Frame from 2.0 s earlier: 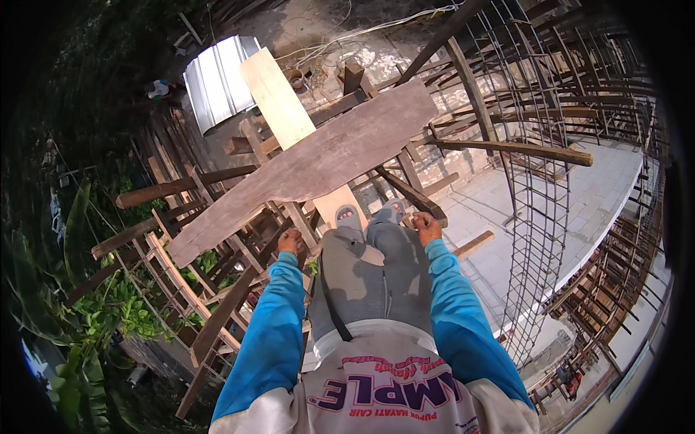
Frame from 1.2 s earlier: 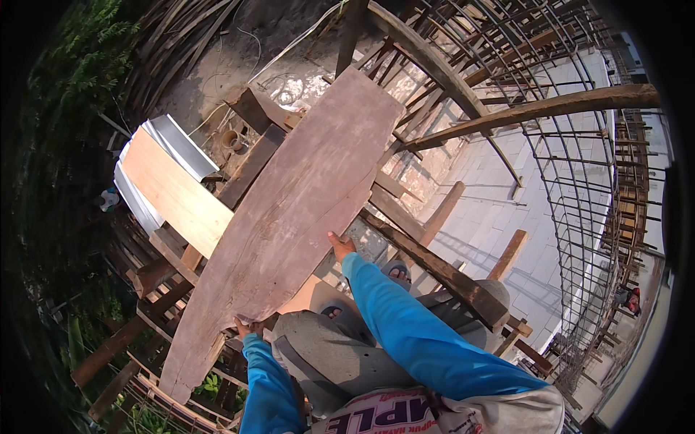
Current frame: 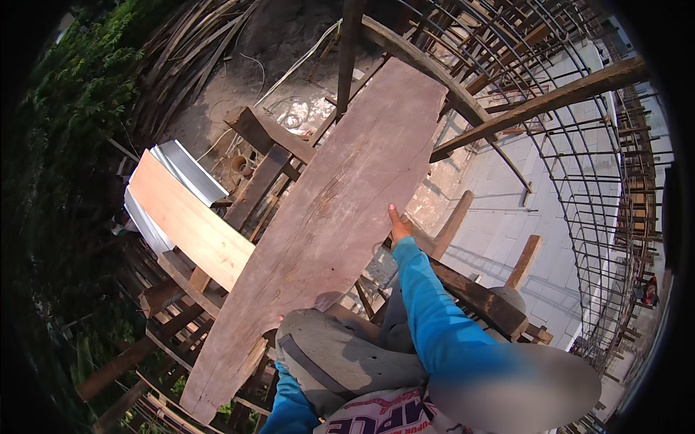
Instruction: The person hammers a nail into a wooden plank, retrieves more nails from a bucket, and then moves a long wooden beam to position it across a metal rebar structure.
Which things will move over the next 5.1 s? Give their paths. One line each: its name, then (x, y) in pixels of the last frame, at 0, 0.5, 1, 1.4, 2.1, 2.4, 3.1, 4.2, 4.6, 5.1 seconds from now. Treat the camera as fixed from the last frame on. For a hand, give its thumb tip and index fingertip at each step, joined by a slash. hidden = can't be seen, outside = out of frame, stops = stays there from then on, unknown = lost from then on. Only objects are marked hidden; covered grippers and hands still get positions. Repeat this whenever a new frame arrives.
long weathered brown plank: (329, 212) (333, 214) (334, 211) (363, 186) (374, 155) (355, 182) (385, 163) (380, 158) (378, 144) (378, 140)
left hand: (279, 332)/(287, 330) (307, 297)/(313, 298) (227, 313)/(223, 318) (253, 299)/(249, 307) (300, 230)/(279, 211) (234, 323)/(221, 333) (249, 337)/(231, 335) (259, 282)/(263, 303) (267, 238)/(255, 255) (258, 240)/(238, 239)
right hand: (389, 208)/(396, 213) (416, 176)/(430, 175) (367, 252)/(355, 260) (401, 227)/(393, 230) (378, 219)/(392, 215) (367, 225)/(363, 232) (380, 223)/(384, 234) (404, 183)/(403, 186) (419, 147)/(417, 147) (396, 174)/(408, 167)

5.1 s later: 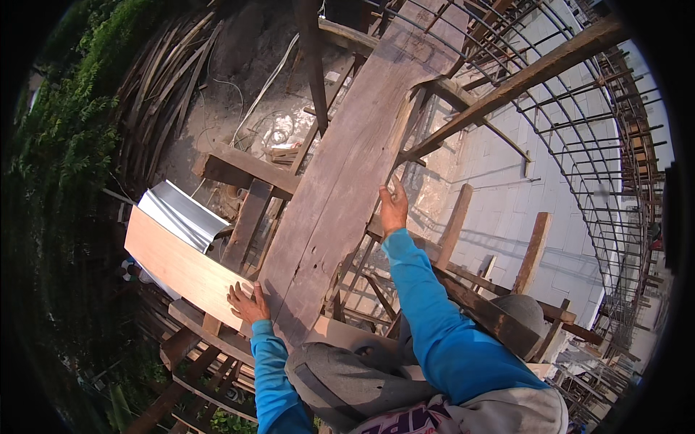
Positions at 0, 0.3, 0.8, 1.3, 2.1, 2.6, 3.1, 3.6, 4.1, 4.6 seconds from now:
long weathered brown plank: (356, 152) (444, 103) stops
spool of white string: hidden hidden hidden hidden (526, 389) (526, 389) (509, 379) (525, 392) (530, 383) (513, 376)
left hand: (257, 283)/(238, 284) (265, 289)/(250, 288) (260, 285)/(244, 284) (259, 284)/(242, 282) (315, 227)/(297, 216) (518, 248)/(498, 217) (520, 254)/(487, 217) (506, 239)/(472, 201) (506, 238)/(470, 198) (507, 238)/(484, 214)
right hand: (382, 188)/(393, 177) (334, 239)/(336, 208) (523, 317)/(524, 303) (519, 306)/(502, 301) (516, 301)/(495, 307) (559, 321)/(549, 308) (501, 382)/(506, 381) (516, 394)/(523, 394) (521, 386)/(529, 382) (492, 388)/(492, 384)

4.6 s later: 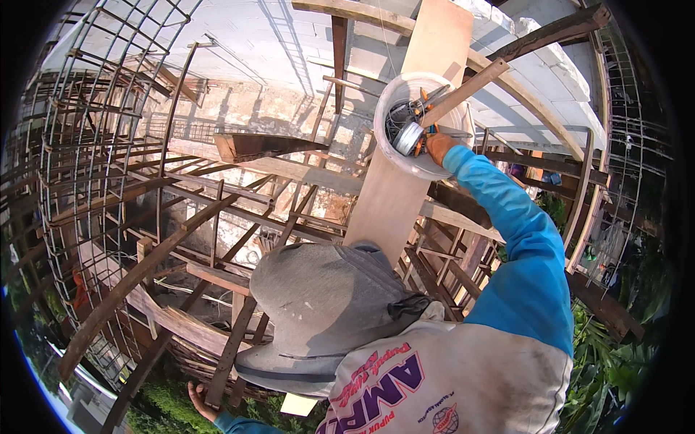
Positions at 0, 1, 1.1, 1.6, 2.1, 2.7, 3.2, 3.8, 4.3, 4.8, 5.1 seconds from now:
small bunch of nails: hidden hidden hidden hidden hidden hidden hidden hidden hidden (419, 160) (312, 240)
left hand: (191, 393)/(190, 382) (191, 395)/(189, 384) (192, 396)/(190, 384) (191, 395)/(189, 384) (193, 394)/(189, 383) (193, 396)/(189, 384) (191, 396)/(188, 384) (191, 397)/(187, 385) (192, 396)/(187, 385) (179, 375)/(172, 370) (252, 284)/(275, 247)
right hand: (434, 155)/(430, 152) (433, 141)/(433, 141) (433, 147)/(434, 146) (431, 142)/(431, 142) (428, 138)/(427, 138) (443, 148)/(443, 144) (442, 148)/(435, 137) (435, 142)/(436, 140) (433, 139)/(434, 139) (424, 138)/(421, 150) (317, 209)/(296, 226)

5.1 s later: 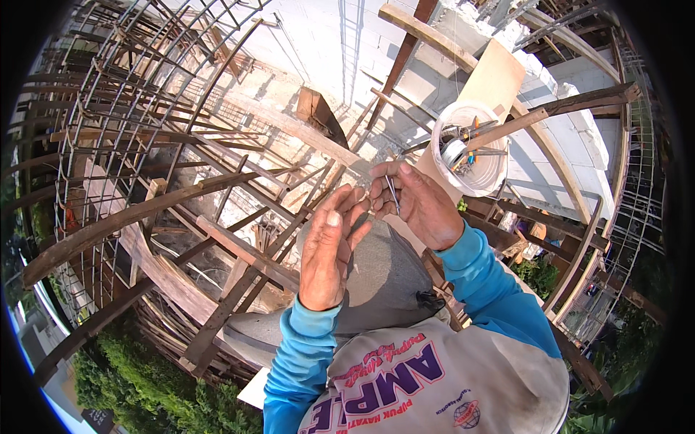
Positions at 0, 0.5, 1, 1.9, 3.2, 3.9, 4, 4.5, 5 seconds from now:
wooden-handled hatchet: (500, 132) (500, 132) (500, 139) (537, 145) (159, 287) (194, 360) (201, 359) (205, 344) (214, 337)
small bunch of nails: (392, 193) (342, 227) (295, 260) hidden hidden (267, 365) (279, 361) (291, 359) (283, 362)
left hand: (332, 211)/(352, 192) (318, 210)/(340, 190) (290, 252)/(297, 224) (182, 369)/(171, 356) (214, 380)/(202, 367) (256, 367)/(252, 361) (270, 362)/(267, 357) (286, 363)/(285, 356) (279, 363)/(279, 361)
right hand: (408, 166)/(379, 178) (451, 144)/(436, 137) (511, 130)/(513, 121) (562, 153)/(562, 150) (215, 318)/(233, 302) (227, 375)/(228, 367) (229, 371)/(230, 363) (227, 350)/(227, 343) (236, 340)/(235, 332)

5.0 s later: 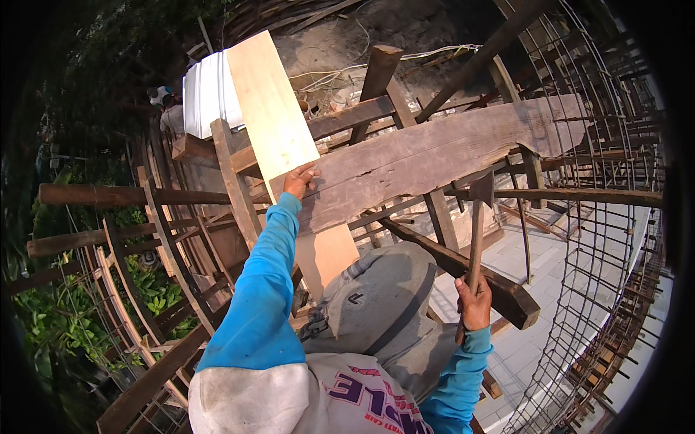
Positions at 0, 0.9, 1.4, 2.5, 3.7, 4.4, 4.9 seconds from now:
wooden-handled hatchet: (476, 241) (392, 198) (326, 145) (322, 143) (310, 140) (328, 147) (318, 151)
small bunch of nails: (311, 177) (294, 133) (298, 133) hidden hidden hidden hidden
left hand: (312, 170)/(314, 169) (296, 133)/(294, 132) (300, 132)/(298, 130) (290, 165)/(290, 159) (289, 167)/(288, 160) (288, 162)/(286, 156) (288, 160)/(287, 158)
right hand: (460, 281)/(464, 283) (392, 232)/(398, 229) (334, 169)/(344, 164) (331, 165)/(340, 163) (324, 165)/(335, 164) (334, 173)/(345, 173) (333, 170)/(345, 170)

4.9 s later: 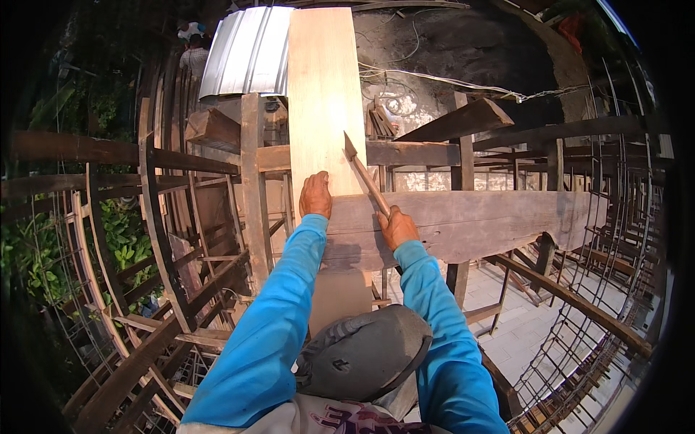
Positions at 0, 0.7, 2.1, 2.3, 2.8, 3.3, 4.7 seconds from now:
wooden-handled hatchet: (369, 182) (405, 246) (400, 245) (406, 245) (377, 212) (349, 171) (343, 167)
small bunch of nails: hidden (317, 169) (309, 162) (320, 158) (310, 154) (313, 154) hidden
left hand: (328, 177)/(327, 173) (318, 173)/(318, 167) (314, 160)/(314, 151) (317, 159)/(318, 153) (310, 156)/(309, 151) (313, 157)/(312, 151) (310, 191)/(295, 183)
right hand: (380, 213)/(391, 215) (404, 278)/(414, 282) (399, 275)/(406, 280) (403, 276)/(411, 279) (385, 246)/(395, 247) (362, 205)/(374, 205) (370, 196)/(381, 190)

